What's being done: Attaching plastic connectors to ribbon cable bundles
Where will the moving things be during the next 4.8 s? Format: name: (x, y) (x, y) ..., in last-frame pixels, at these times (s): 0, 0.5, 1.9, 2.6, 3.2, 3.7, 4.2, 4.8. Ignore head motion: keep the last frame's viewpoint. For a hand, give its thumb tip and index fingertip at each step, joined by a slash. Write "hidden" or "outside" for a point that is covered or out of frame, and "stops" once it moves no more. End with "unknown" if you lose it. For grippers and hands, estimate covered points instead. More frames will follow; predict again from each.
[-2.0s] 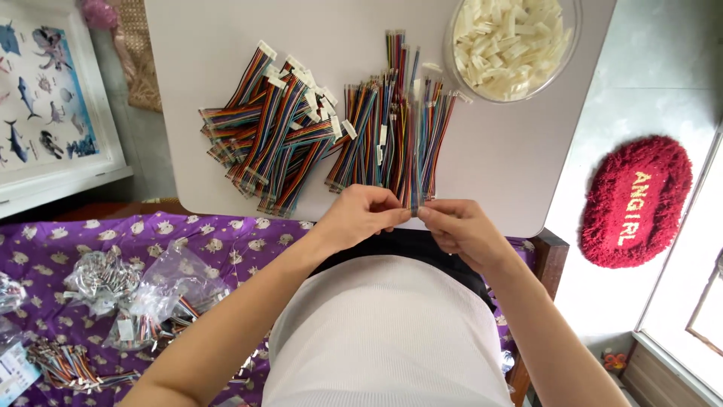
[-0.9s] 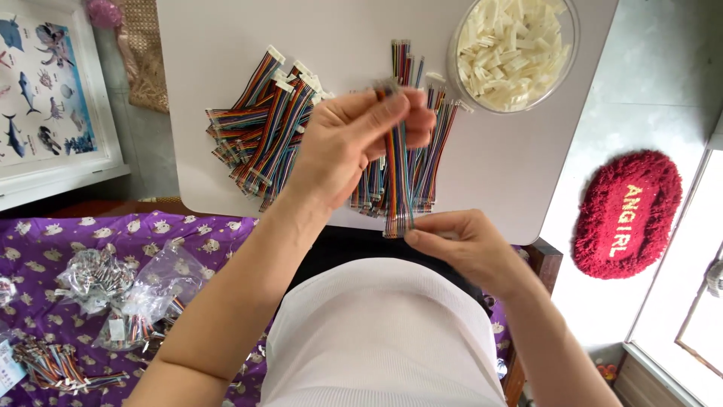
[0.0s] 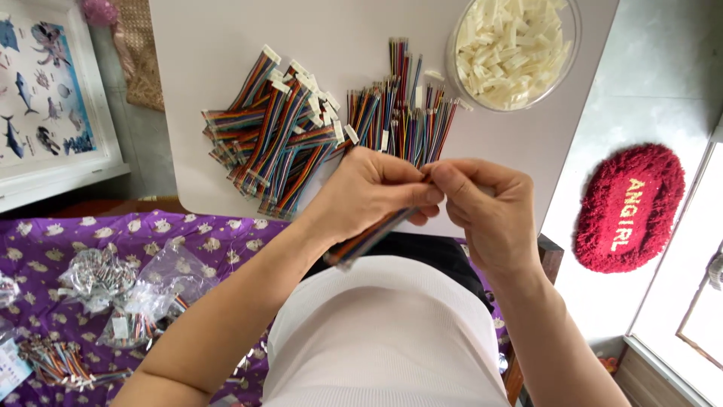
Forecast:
rainbow ribbon cable: (382, 220) (372, 215) (361, 215) (361, 215) (362, 217) (363, 216) (363, 215) (369, 212)
white plastic connector: hidden (433, 180) (426, 209) (427, 208) (427, 210) (428, 208) (425, 209) (421, 206)
left hand: (436, 195)/(439, 195) (417, 200)/(426, 201) (408, 222)/(410, 222) (411, 219)/(412, 223) (411, 223)/(414, 223) (412, 220)/(417, 221) (411, 214)/(415, 219) (410, 210)/(406, 230)
right hand: (437, 165)/(428, 166) (441, 175)/(426, 158) (433, 214)/(421, 197) (439, 214)/(425, 196) (440, 216)/(426, 198) (437, 214)/(426, 196) (423, 208)/(425, 195) (416, 208)/(420, 196)

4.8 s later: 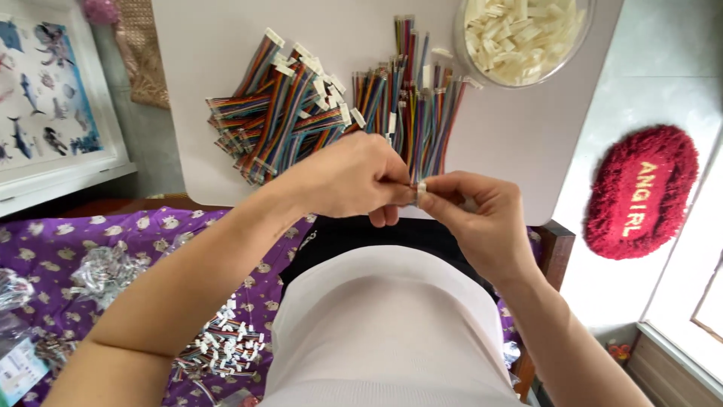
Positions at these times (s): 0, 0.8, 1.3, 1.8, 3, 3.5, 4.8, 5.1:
rainbow ribbon cable: (367, 200) (376, 196) (375, 206) (372, 211) (288, 131) stops
white plastic connector: (421, 193) (423, 187) (429, 194) (426, 198) (295, 75) stops
rainbow ribbon cable: hidden hidden hidden hidden (439, 145) (434, 133) (399, 202) (394, 210)
left hand: (410, 198)/(406, 218) (401, 169)/(401, 180) (409, 186)/(404, 194) (408, 189)/(404, 195) (423, 174)/(432, 177) (440, 193)/(454, 185) (443, 182)/(447, 178) (438, 179)/(445, 181)
right hand: (416, 195)/(420, 183) (427, 186)/(421, 174) (433, 196)/(425, 183) (431, 199)/(423, 185) (438, 197)/(436, 194) (437, 196)/(420, 191) (468, 147)/(433, 163) (455, 146)/(434, 165)

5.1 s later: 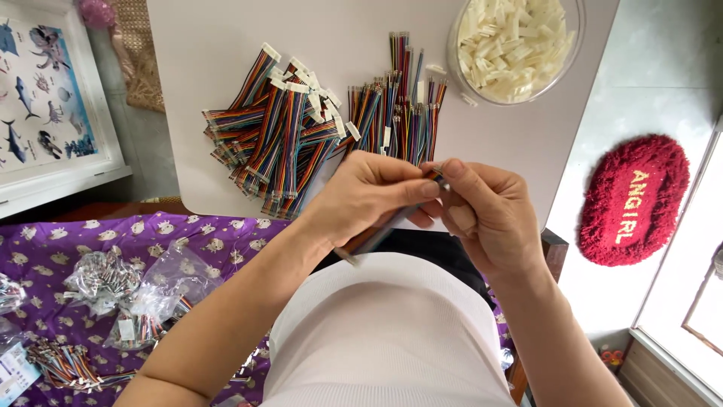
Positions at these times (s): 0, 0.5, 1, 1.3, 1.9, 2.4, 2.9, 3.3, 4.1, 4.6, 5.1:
rainbow ribbon cable: (392, 219) (387, 219) (385, 237) (371, 235) (359, 226) (360, 219) (361, 218) (367, 215) (386, 196) (380, 192) (266, 127)
white plastic connector: hidden (420, 179) (430, 194) (424, 209) (432, 212) (429, 209) (426, 210) (425, 203) (426, 199) (414, 191) (276, 83)
left hand: (435, 189)/(441, 191) (422, 203)/(432, 198) (425, 228)/(436, 226) (421, 232)/(428, 230) (415, 224)/(418, 224) (413, 222)/(414, 219) (409, 226)/(415, 220) (412, 219)/(415, 220) (416, 203)/(410, 222) (401, 201)/(394, 211) (285, 121)/(276, 98)
right hand: (452, 157)/(431, 175) (431, 184)/(414, 160) (440, 193)/(436, 182) (433, 217)/(425, 197) (443, 214)/(429, 197) (438, 212)/(428, 195) (430, 214)/(425, 198) (425, 207)/(424, 196) (423, 203)/(424, 193) (412, 195)/(413, 185) (415, 198)/(434, 198)

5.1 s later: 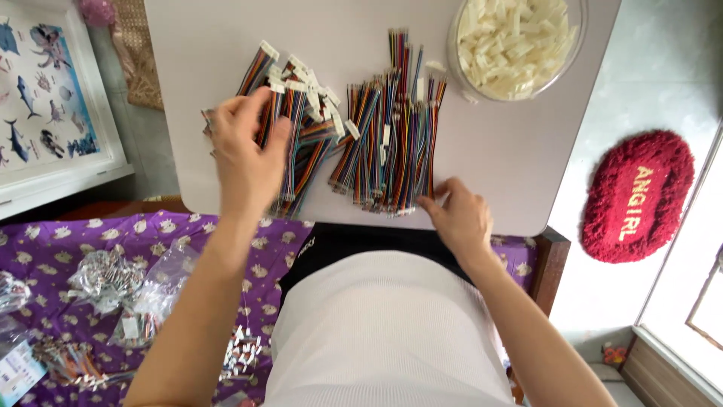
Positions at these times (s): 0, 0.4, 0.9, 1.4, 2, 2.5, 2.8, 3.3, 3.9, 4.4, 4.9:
rainbow ribbon cable: (268, 130) (257, 141) stops
white plastic connector: (277, 87) (258, 83) stops
rainbow ribbon cable: hidden (427, 152) (429, 148) (439, 150) (449, 178) (454, 145) (447, 131) (407, 172) (400, 228) (400, 226) (386, 219)
left hand: (287, 125)/(277, 102) (406, 192)/(408, 187) (422, 186)/(422, 174) (446, 170)/(431, 173) (445, 180)/(451, 186) (452, 207)/(457, 197) (449, 194)/(462, 183) (409, 110)/(425, 104) (460, 208)/(457, 209) (452, 202)/(456, 203) (440, 193)/(443, 194)
right hand: (417, 199)/(435, 199) (447, 195)/(458, 191) (438, 193)/(458, 183) (436, 197)/(446, 192) (447, 207)/(452, 209) (441, 210)/(435, 213) (440, 204)/(433, 211) (419, 244)/(409, 242) (472, 169)/(454, 172) (470, 165)/(456, 181) (473, 169)/(442, 178)

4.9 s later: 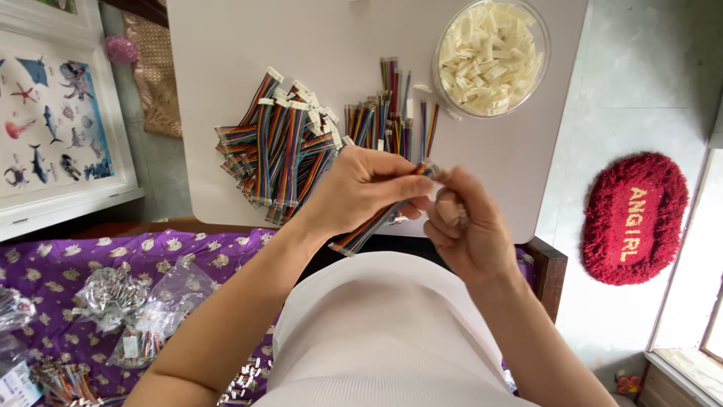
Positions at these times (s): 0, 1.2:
rainbow ribbon cable: (382, 215) (396, 208)

